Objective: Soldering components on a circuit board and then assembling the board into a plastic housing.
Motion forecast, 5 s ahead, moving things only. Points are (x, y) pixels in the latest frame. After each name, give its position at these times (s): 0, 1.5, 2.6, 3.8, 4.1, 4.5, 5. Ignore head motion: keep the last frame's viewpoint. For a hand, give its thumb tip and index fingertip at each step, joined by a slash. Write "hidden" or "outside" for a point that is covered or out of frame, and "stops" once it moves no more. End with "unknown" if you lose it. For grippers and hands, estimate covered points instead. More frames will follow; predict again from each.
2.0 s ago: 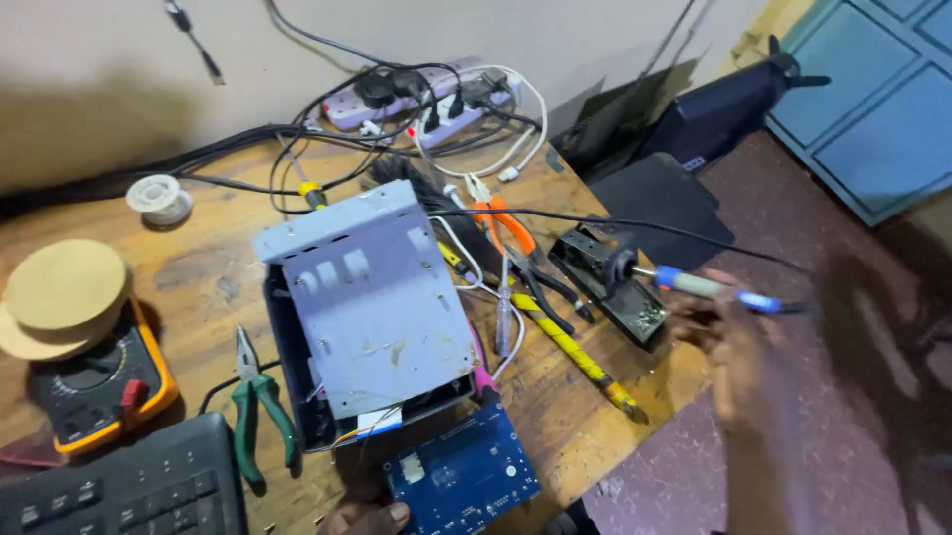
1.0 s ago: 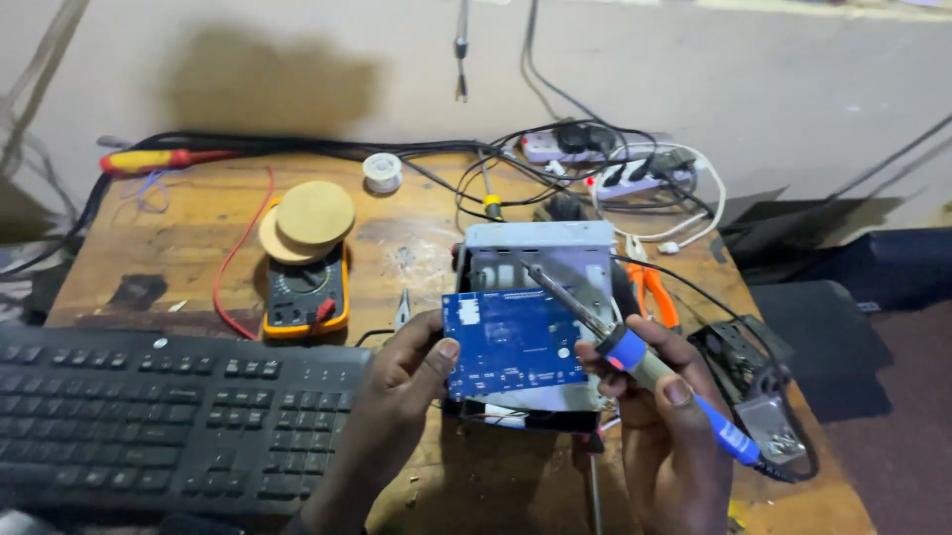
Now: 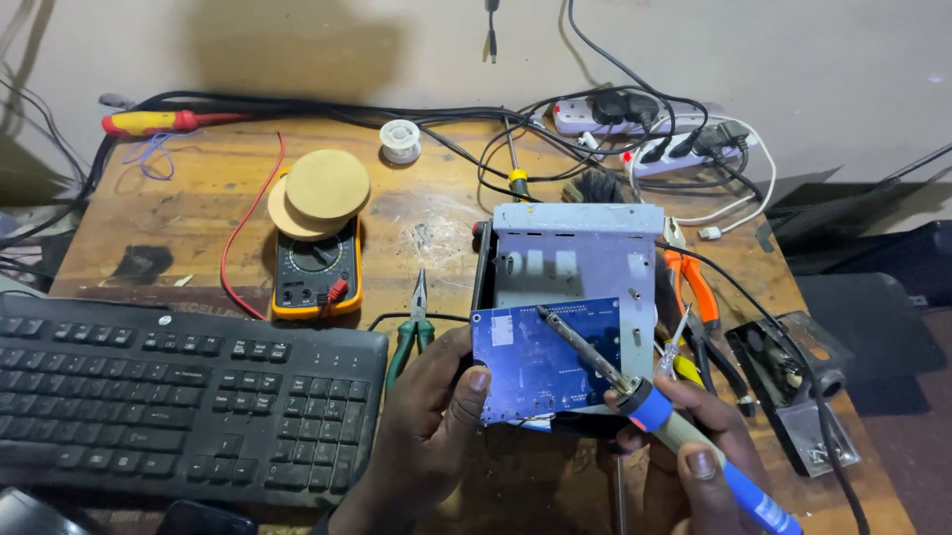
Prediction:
blue circuit board: (546, 360) (546, 362) (560, 345) stops
left hand: (481, 372)/(504, 334) (483, 368)/(508, 331) (505, 326)/(513, 329) (505, 309)/(517, 298) stops
right hand: (696, 433)/(664, 380) (675, 430)/(655, 381) (692, 436)/(673, 383) (699, 435)/(670, 379) (698, 437)/(670, 377) (710, 432)/(682, 375) (694, 436)/(672, 380)

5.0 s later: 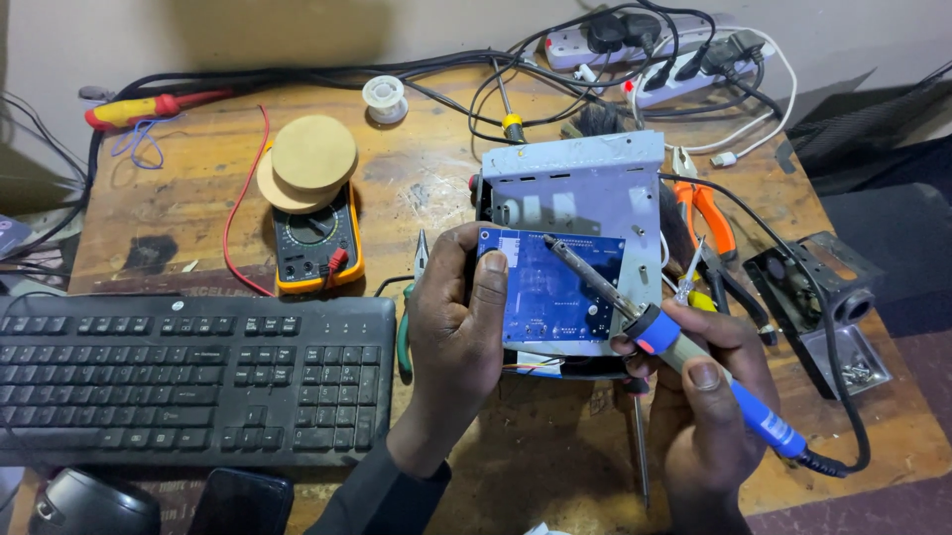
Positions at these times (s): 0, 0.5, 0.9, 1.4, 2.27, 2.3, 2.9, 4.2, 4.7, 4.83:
blue and grey soldering iron: (669, 343) (664, 345) (661, 347) (667, 350) (666, 352) (666, 352) (666, 351) (674, 356) (754, 427) (795, 441)
blue circuit board: (549, 285) (551, 290) (550, 288) (549, 289) (547, 292) (547, 292) (551, 291) (550, 292) (547, 316) (535, 317)
left hand: (491, 258)/(508, 247) (490, 257)/(507, 248) (491, 259)/(508, 255) (497, 259)/(513, 252) (494, 260)/(511, 252) (495, 260)/(512, 252) (495, 260)/(515, 252) (500, 262)/(510, 238) (509, 298)/(507, 244) (566, 334)/(582, 304)
right hand: (697, 364)/(675, 312) (686, 366)/(679, 319) (683, 373)/(672, 322) (690, 371)/(675, 320) (695, 373)/(672, 319) (696, 373)/(670, 319) (693, 374)/(673, 322) (698, 389)/(689, 332) (801, 456)/(764, 434) (833, 470)/(804, 442)

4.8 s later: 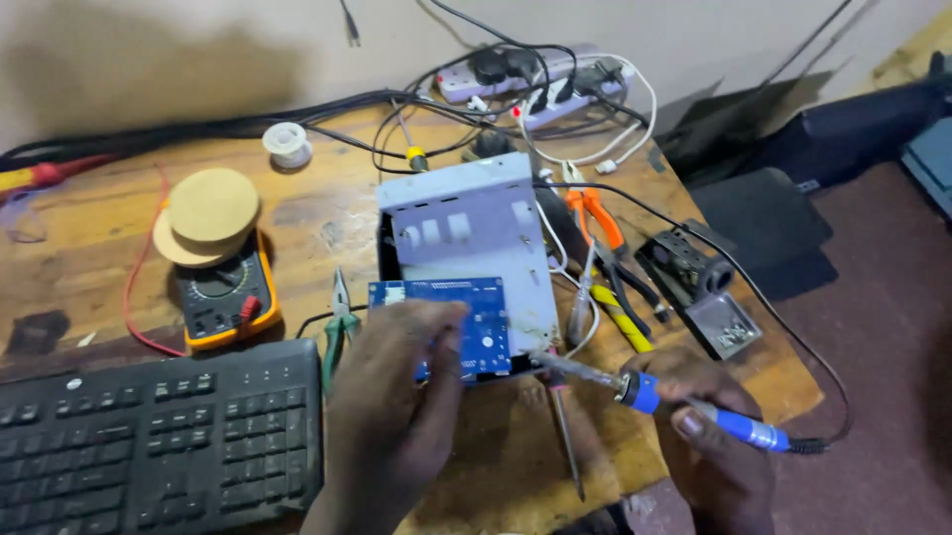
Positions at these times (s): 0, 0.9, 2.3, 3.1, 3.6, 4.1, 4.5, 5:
blue and grey soldering iron: (657, 398) (770, 326) (621, 369) (618, 369) (617, 367) (626, 365) (615, 372) (617, 366)
left hand: (446, 338)/(457, 310) (422, 342)/(409, 292) (487, 378)/(496, 357) (484, 381)/(486, 376) (443, 353)/(449, 352) (409, 372)/(410, 360) (409, 358)/(407, 369) (371, 371)/(370, 391)
right hand: (686, 416)/(665, 398) (811, 330)/(795, 313) (652, 390)/(655, 364) (652, 374)/(640, 353) (648, 364)/(635, 349) (663, 354)/(636, 348) (656, 350)/(624, 356) (657, 343)/(625, 349)

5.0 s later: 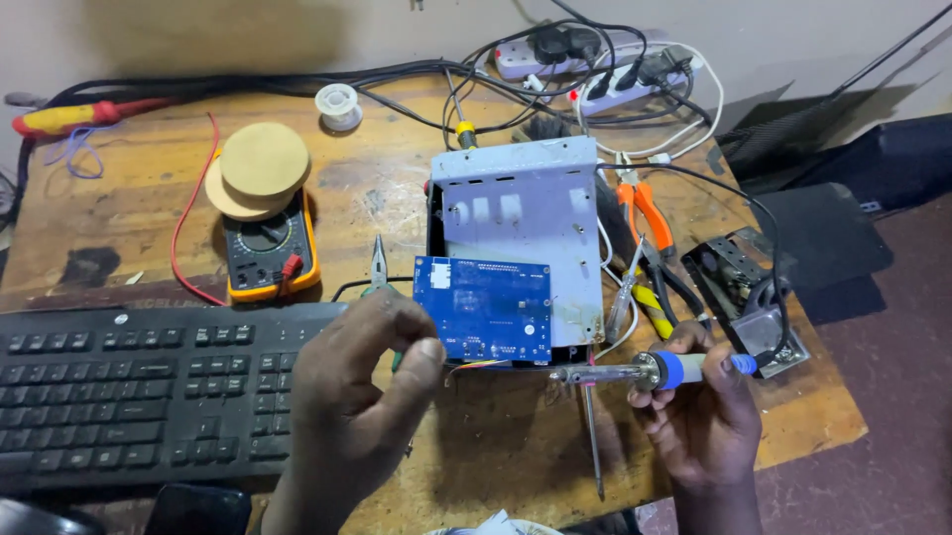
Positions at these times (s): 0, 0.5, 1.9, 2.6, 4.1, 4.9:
blue and grey soldering iron: (665, 370) (666, 377) (658, 387) (812, 334) (645, 369) (639, 394)
blue circuit board: (482, 309) (482, 309) (482, 309) (483, 301) (477, 289) (477, 289)
left hand: (429, 343)/(424, 362) (448, 332)/(449, 349) (425, 322)/(435, 302) (420, 295)/(417, 274) (437, 315)/(427, 303) (439, 315)/(427, 303)
right hand: (713, 352)/(676, 354) (712, 373)/(685, 364) (693, 403)/(694, 383) (850, 347)/(858, 344) (649, 366)/(661, 353) (653, 394)/(671, 372)

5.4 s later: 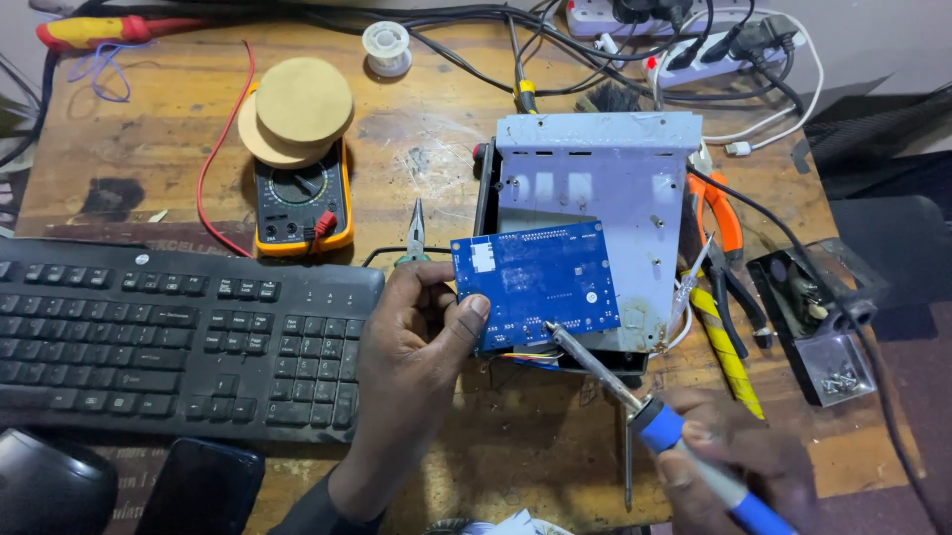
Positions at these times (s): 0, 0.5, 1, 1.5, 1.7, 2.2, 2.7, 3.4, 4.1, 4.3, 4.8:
blue and grey soldering iron: (669, 440) (645, 450) (654, 446) (700, 441) (686, 439) (687, 438) (672, 445) (668, 451) (674, 445) (673, 445) (697, 445)
right hand: (672, 460)/(697, 440) (640, 467)/(666, 458) (653, 470)/(679, 451) (694, 462)/(729, 439) (692, 465)/(720, 438) (696, 456)/(724, 427) (660, 471)/(688, 457) (651, 475)/(661, 459) (661, 473)/(685, 463) (662, 469)/(686, 458) (673, 480)/(713, 462)

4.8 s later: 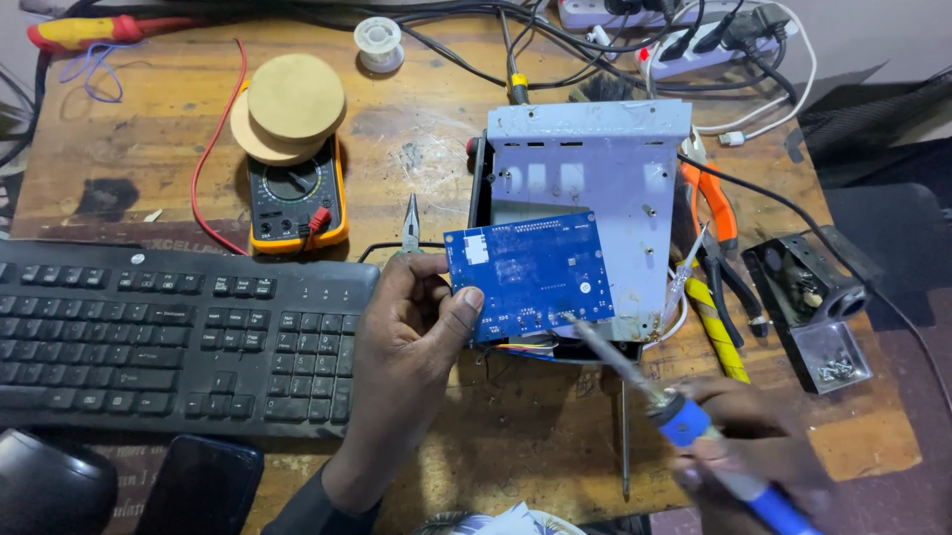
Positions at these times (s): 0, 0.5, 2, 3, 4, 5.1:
blue and grey soldering iron: (692, 431) (704, 427) (706, 429) (707, 427) (716, 414) (732, 406)
left hand: (475, 296)/(457, 277) (473, 296)/(456, 276) (475, 297)/(457, 275) (473, 299)/(456, 276) (532, 350)/(468, 217) (532, 339)/(471, 220)
right hand: (669, 466)/(707, 447) (690, 446)/(714, 443) (692, 445)/(718, 445) (694, 446)/(724, 437) (729, 426)/(733, 400) (749, 391)/(760, 408)

